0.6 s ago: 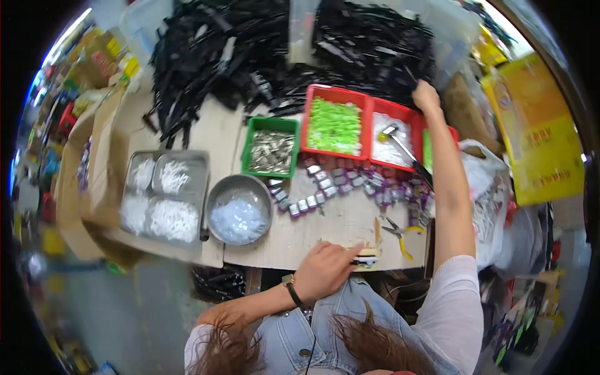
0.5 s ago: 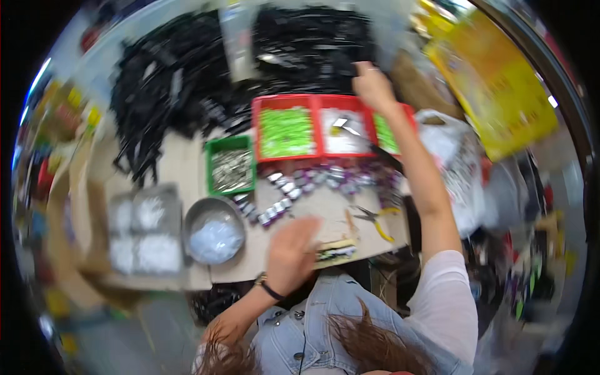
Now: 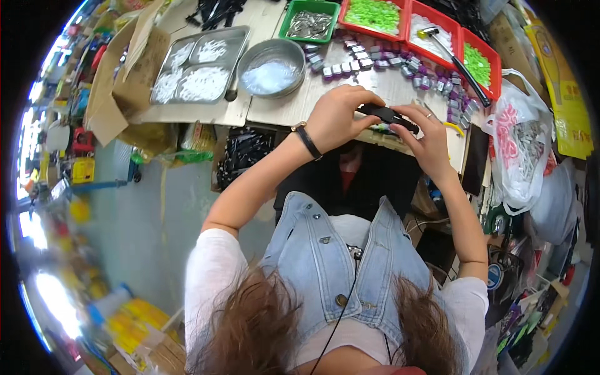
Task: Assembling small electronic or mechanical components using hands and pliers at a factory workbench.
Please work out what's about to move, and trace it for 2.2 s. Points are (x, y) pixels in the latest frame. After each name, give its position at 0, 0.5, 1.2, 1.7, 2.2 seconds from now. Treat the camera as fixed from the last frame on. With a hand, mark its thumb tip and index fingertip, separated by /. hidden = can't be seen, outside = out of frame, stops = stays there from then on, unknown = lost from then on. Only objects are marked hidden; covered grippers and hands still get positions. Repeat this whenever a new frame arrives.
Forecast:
black plastic handle shell: (387, 116) (378, 128) (382, 130) (390, 131) (385, 128)
small mallet with yellow and black head: (452, 57) (452, 57) (462, 85) (438, 154) (445, 131)
left hand: (374, 120)/(380, 104) (366, 131)/(371, 119) (358, 133)/(376, 113) (367, 133)/(382, 115) (365, 143)/(367, 109)
right hand: (395, 125)/(397, 108) (388, 134)/(390, 116) (452, 126)/(451, 121) (436, 187)/(440, 188) (439, 165)/(440, 165)

